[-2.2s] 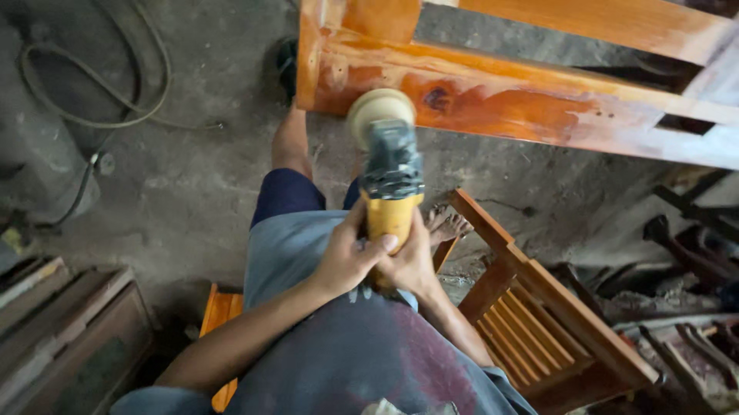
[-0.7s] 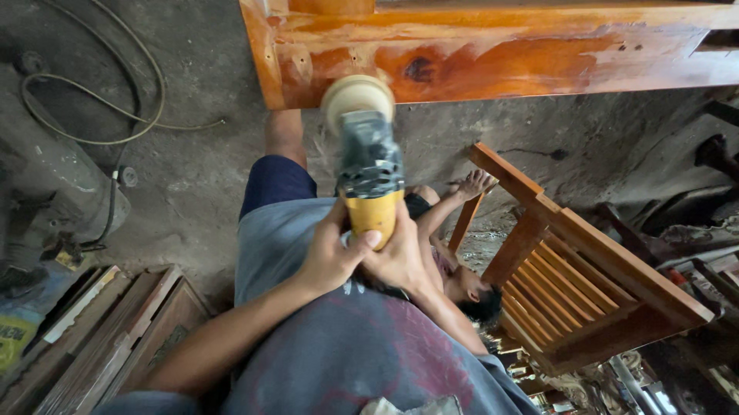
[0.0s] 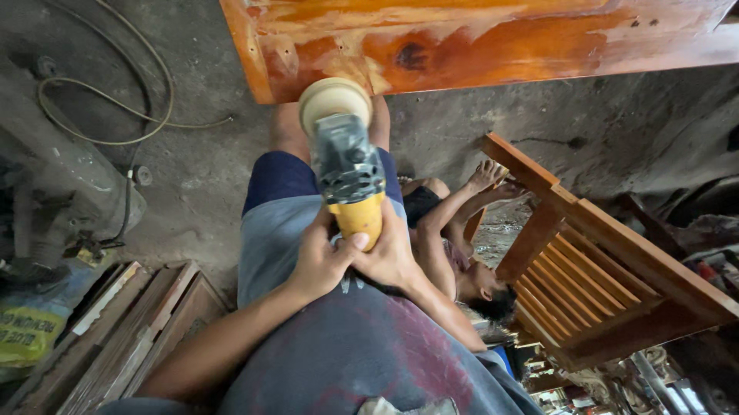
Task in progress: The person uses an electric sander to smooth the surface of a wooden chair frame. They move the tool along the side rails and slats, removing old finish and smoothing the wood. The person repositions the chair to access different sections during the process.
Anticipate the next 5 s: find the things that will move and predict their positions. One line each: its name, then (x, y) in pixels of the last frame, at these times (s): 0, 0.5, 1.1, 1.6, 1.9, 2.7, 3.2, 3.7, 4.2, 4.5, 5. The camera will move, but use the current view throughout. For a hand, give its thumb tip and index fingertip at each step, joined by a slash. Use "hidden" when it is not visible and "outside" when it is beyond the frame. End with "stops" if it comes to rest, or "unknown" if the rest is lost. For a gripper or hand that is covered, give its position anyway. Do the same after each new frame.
yellow and black electric sander: (351, 188) (356, 190) (372, 185) (363, 176) (342, 176) (356, 171) (351, 172) (348, 173) (341, 174) (349, 168) (341, 180)
left hand: (366, 236)/(357, 198) (369, 235)/(361, 199) (376, 238)/(368, 190) (364, 230)/(352, 179) (352, 229)/(345, 185) (361, 225)/(351, 179) (360, 226)/(353, 186) (360, 224)/(351, 183) (358, 223)/(348, 185) (362, 218)/(354, 182) (355, 229)/(347, 190)
right hand: (340, 241)/(356, 197) (343, 246)/(356, 199) (350, 243)/(370, 198) (341, 234)/(361, 186) (330, 236)/(349, 192) (337, 227)/(357, 183) (335, 234)/(353, 185) (332, 233)/(349, 184) (330, 229)/(344, 184) (335, 226)/(350, 178) (329, 237)/(345, 192)

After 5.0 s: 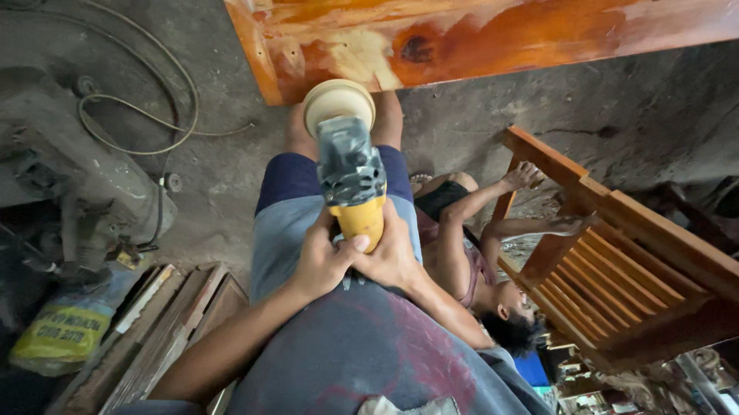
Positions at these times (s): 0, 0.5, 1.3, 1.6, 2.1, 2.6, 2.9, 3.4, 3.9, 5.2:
yellow and black electric sander: (352, 189) (375, 177) (391, 175) (373, 178) (455, 177) (421, 172) (398, 169) (378, 168) (359, 170) (608, 217)
left hand: (365, 238)/(358, 199) (383, 226)/(375, 184) (395, 226)/(387, 185) (388, 229)/(381, 190) (441, 236)/(430, 176) (417, 231)/(409, 179) (401, 227)/(394, 175) (373, 223)/(368, 172) (357, 224)/(348, 171) (358, 103)/(337, 50)
right hand: (341, 245)/(357, 201) (356, 229)/(376, 188) (369, 225)/(389, 185) (362, 231)/(381, 189) (408, 231)/(434, 191) (389, 232)/(415, 187) (375, 226)/(394, 182) (360, 227)/(380, 181) (349, 229)/(367, 183) (550, 242)/(553, 214)

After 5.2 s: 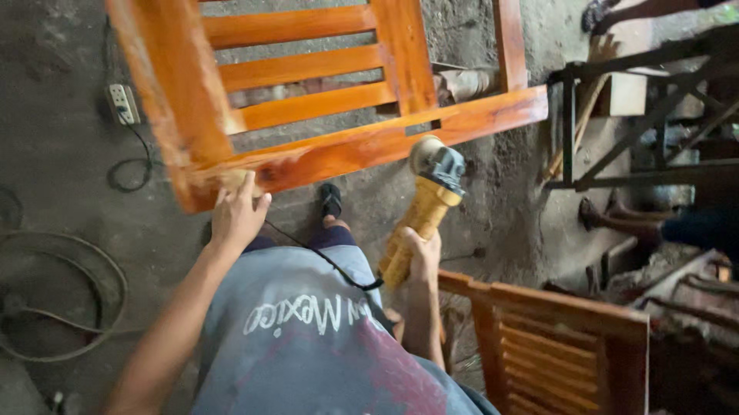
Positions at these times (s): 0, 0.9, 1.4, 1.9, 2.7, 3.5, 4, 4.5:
yellow and black electric sander: (427, 205) (364, 200) (338, 209) (325, 211) (305, 215) (304, 214) (322, 207) (348, 198)
left hand: (269, 196)/(250, 170) (391, 217)/(370, 197) (363, 223)/(344, 204) (351, 226)/(332, 208) (335, 230)/(317, 214) (339, 229)/(326, 218) (352, 225)/(335, 213) (374, 219)/(357, 202)
right hand: (407, 230)/(405, 219) (375, 239)/(368, 208) (350, 248)/(346, 220) (338, 250)/(333, 220) (321, 252)/(318, 220) (324, 251)/(320, 216) (335, 245)/(333, 215) (352, 237)/(355, 211)

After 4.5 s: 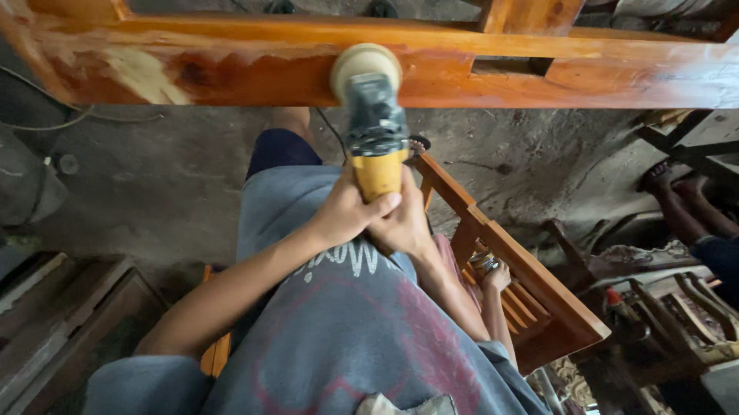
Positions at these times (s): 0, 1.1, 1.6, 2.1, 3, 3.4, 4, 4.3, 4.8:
yellow and black electric sander: (376, 143) (400, 154) (390, 156) (412, 150) (414, 152) (348, 137) (327, 131) (330, 126) (332, 134)
left hand: (397, 197)/(386, 154) (415, 205)/(406, 160) (407, 204)/(395, 160) (426, 203)/(412, 153) (422, 207)/(405, 150) (374, 191)/(362, 151) (355, 186)/(342, 142) (357, 181)/(342, 138) (361, 188)/(353, 149)
right hand: (358, 203)/(379, 164) (375, 206)/(396, 172) (368, 209)/(389, 176) (385, 204)/(407, 166) (382, 205)/(406, 164) (341, 199)/(356, 160) (320, 196)/(339, 152) (322, 191)/(339, 149) (328, 197)/(345, 156)

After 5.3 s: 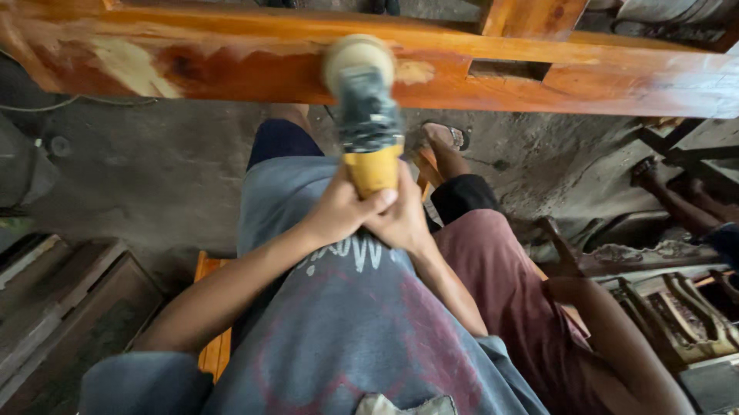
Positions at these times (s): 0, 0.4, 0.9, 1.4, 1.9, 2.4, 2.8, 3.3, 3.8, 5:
yellow and black electric sander: (369, 137) (389, 137) (390, 138) (407, 142) (416, 141) (392, 145) (444, 146) (437, 140) (428, 141) (415, 130)
left hand: (392, 194)/(384, 153) (409, 194)/(399, 148) (410, 194)/(403, 154) (429, 198)/(419, 155) (435, 197)/(426, 156) (419, 200)/(413, 168) (453, 203)/(444, 153) (452, 198)/(440, 145) (440, 198)/(429, 142) (430, 190)/(418, 136)
right hand: (355, 199)/(378, 158) (371, 198)/(392, 159) (373, 196)/(396, 161) (388, 201)/(408, 167) (394, 199)/(415, 164) (384, 203)/(405, 164) (411, 200)/(434, 168) (409, 195)/(433, 159) (397, 197)/(419, 160) (389, 190)/(412, 154)

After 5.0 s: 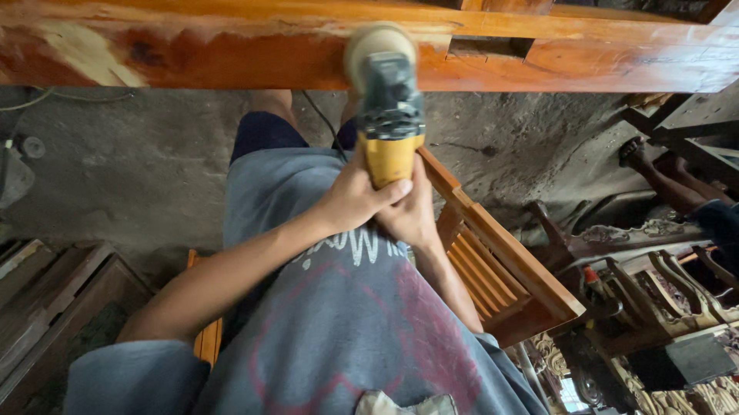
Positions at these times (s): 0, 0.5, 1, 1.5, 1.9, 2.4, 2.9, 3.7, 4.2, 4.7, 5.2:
yellow and black electric sander: (389, 126) (346, 124) (352, 118) (376, 121) (305, 126) (289, 120) (146, 114) (376, 135) (475, 155) (518, 130) (548, 139)
left hand: (408, 185)/(393, 131) (372, 180)/(358, 134) (369, 175)/(348, 121) (387, 179)/(366, 125) (331, 181)/(321, 138) (312, 180)/(296, 126) (199, 158)/(195, 122) (390, 188)/(381, 143) (476, 196)/(467, 154) (470, 245)/(477, 175) (468, 220)/(498, 186)
right hand: (368, 188)/(389, 150) (337, 188)/(357, 149) (330, 183)/(351, 141) (348, 183)/(372, 141) (299, 190)/(315, 148) (282, 186)/(298, 143) (188, 178)/(188, 123) (357, 188)/(377, 154) (445, 194)/(465, 166) (483, 183)/(494, 144) (511, 173)/(523, 136)

